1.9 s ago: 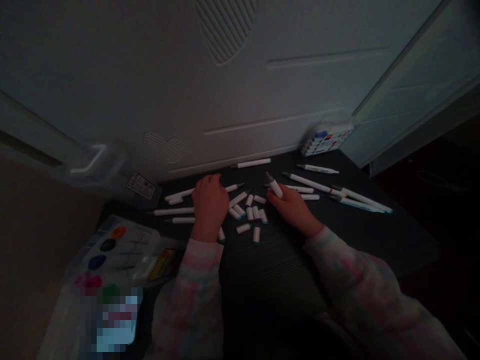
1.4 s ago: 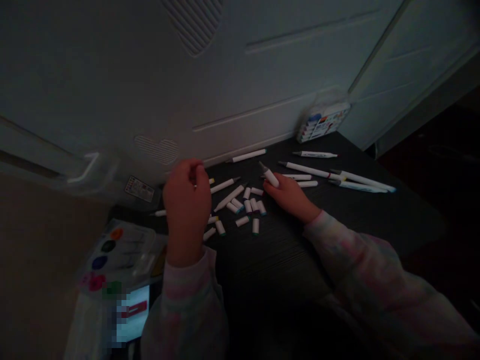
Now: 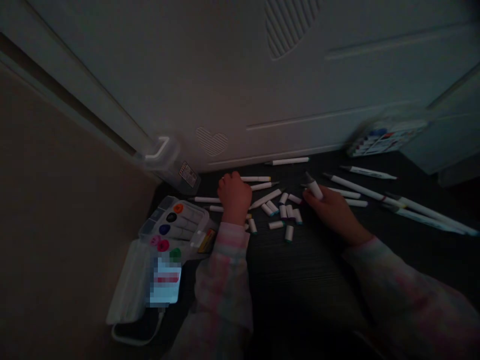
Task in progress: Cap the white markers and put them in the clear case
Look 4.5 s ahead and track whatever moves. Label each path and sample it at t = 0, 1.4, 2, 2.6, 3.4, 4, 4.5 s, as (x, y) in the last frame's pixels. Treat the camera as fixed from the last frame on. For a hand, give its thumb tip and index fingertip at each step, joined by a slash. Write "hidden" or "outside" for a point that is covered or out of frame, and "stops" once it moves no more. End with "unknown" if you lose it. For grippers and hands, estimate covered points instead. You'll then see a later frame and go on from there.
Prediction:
white cap with brown end: (215, 189) (215, 189) (215, 189) hidden hidden (245, 195) (246, 192)
left hand: (241, 184)/(239, 178) (226, 171)/(226, 160) (261, 192)/(266, 190) (240, 189)/(242, 190) (238, 189)/(243, 187) (243, 194)/(242, 191) (245, 193)/(243, 193)

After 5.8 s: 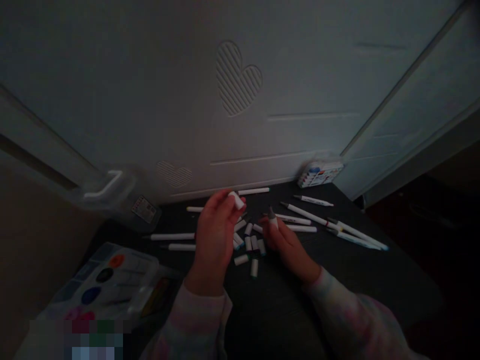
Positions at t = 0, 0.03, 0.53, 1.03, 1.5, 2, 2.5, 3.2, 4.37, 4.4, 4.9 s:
white marker with brown tip: (275, 226) (273, 227) (266, 230) (274, 235) (280, 239) (286, 236) (279, 230) (212, 247) (134, 317) (136, 316) (140, 312)
white cap with brown end: (237, 200) (237, 201) (247, 206) (266, 221) (278, 230) (279, 221) (280, 214) (240, 199) (125, 315) (127, 314) (134, 309)
clear marker case with open lid: (116, 288) (116, 288) (116, 288) (116, 288) (116, 288) (116, 288) (116, 288) (161, 273) (159, 275) stops
left hand: (234, 196)/(230, 191) (235, 196)/(231, 192) (246, 201)/(243, 197) (258, 206)/(258, 204) (270, 215)/(299, 233) (278, 218)/(291, 225) (149, 331)/outside (184, 300)/(163, 279) stops
right hand: (269, 226)/(259, 225) (270, 227)/(258, 227) (263, 233)/(255, 232) (268, 234)/(259, 232) (275, 239)/(264, 243) (277, 241)/(270, 238) (276, 234)/(270, 231) (220, 234)/(251, 160) (146, 305)/(127, 311) (145, 307)/(125, 313) (143, 312)/(132, 311)

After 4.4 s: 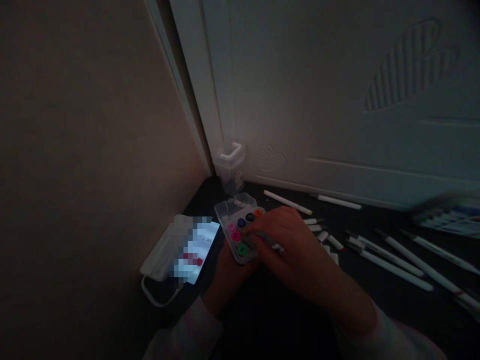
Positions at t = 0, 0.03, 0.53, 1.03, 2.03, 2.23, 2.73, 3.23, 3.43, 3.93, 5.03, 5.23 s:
white marker with brown tip: (249, 241) (249, 241) (249, 241) (249, 241) (248, 232) (240, 224) (242, 231) stops
white cap with brown end: (245, 236) (246, 236) (247, 236) (247, 238) (247, 225) (239, 218) (240, 225) stops
clear marker case with open lid: (241, 227) (242, 227) (240, 226) (239, 226) (237, 225) (233, 223) stops
left hand: (259, 258)/(245, 234) (259, 258)/(245, 234) (258, 256)/(245, 233) (258, 255)/(248, 236) (255, 252)/(240, 228) (253, 248)/(236, 228) (253, 250)/(238, 228) (253, 250)/(241, 233) (254, 250)/(240, 235) (252, 251)/(237, 229) stops
right hand: (257, 238)/(245, 235) (256, 239)/(243, 235) (253, 242)/(243, 237) (249, 245)/(244, 244) (266, 229)/(259, 225) (279, 220)/(272, 219) (254, 238)/(243, 233) (251, 241)/(239, 234) (250, 239)/(241, 234) (247, 238)/(238, 231) (243, 230)/(238, 222) (243, 231)/(237, 225)

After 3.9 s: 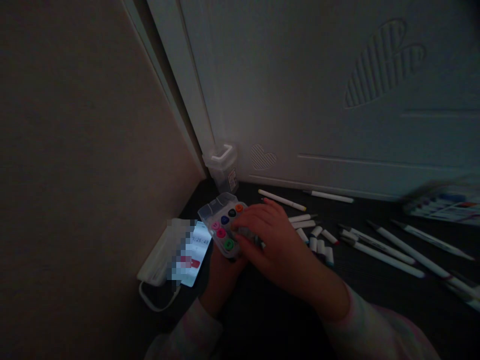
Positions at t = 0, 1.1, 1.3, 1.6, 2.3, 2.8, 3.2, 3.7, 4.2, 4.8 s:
right hand: (239, 238)/(230, 231) (235, 230)/(231, 223) (235, 231)/(230, 225) (236, 230)/(230, 225) (236, 230)/(229, 224) (237, 230)/(230, 226) (233, 230)/(230, 227) (232, 230)/(227, 226) (235, 230)/(232, 220) (258, 216)/(251, 211)

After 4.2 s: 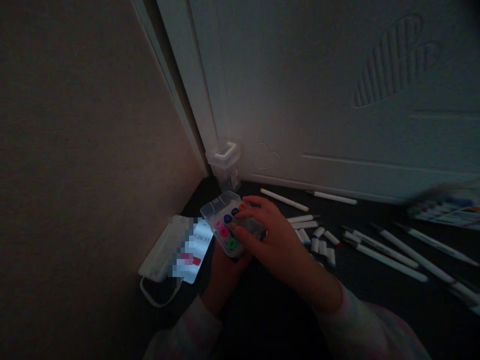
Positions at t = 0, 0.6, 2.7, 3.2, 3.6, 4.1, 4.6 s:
white marker with brown tip: (235, 230) (240, 228) (223, 222) (230, 223) (236, 224) (247, 225) (226, 206)
white cap with brown end: (232, 226) (238, 221) (216, 213) (225, 210) (233, 206) (246, 200) (233, 192)
clear marker case with open lid: (229, 224) (232, 223) (220, 222) (227, 222) (235, 222) (246, 222) (233, 213)
left hand: (250, 248)/(233, 224) (251, 249)/(230, 225) (246, 241)/(222, 223) unknown
right hand: (239, 228)/(235, 219) (262, 216)/(255, 210) (376, 236)/(378, 226) (330, 252)/(320, 241) (331, 253)/(320, 242) stops

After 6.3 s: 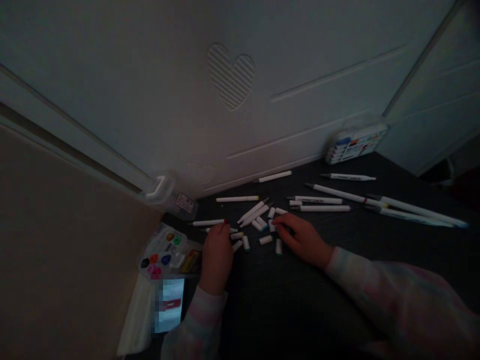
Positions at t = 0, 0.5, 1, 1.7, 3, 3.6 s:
white marker with yellow ends: (238, 199) (238, 199) (238, 199) (238, 199) (238, 265) (215, 241)
left hand: (223, 235)/(231, 226) (225, 231)/(230, 223) (228, 221)/(231, 214) (242, 200)/(249, 199) (230, 244)/(229, 223) (168, 302)/(122, 315)
right hand: (279, 227)/(271, 226) (279, 229)/(270, 227) (278, 229)/(271, 228) (279, 229)/(270, 229) (265, 210)/(257, 208) (209, 198)/(209, 190)

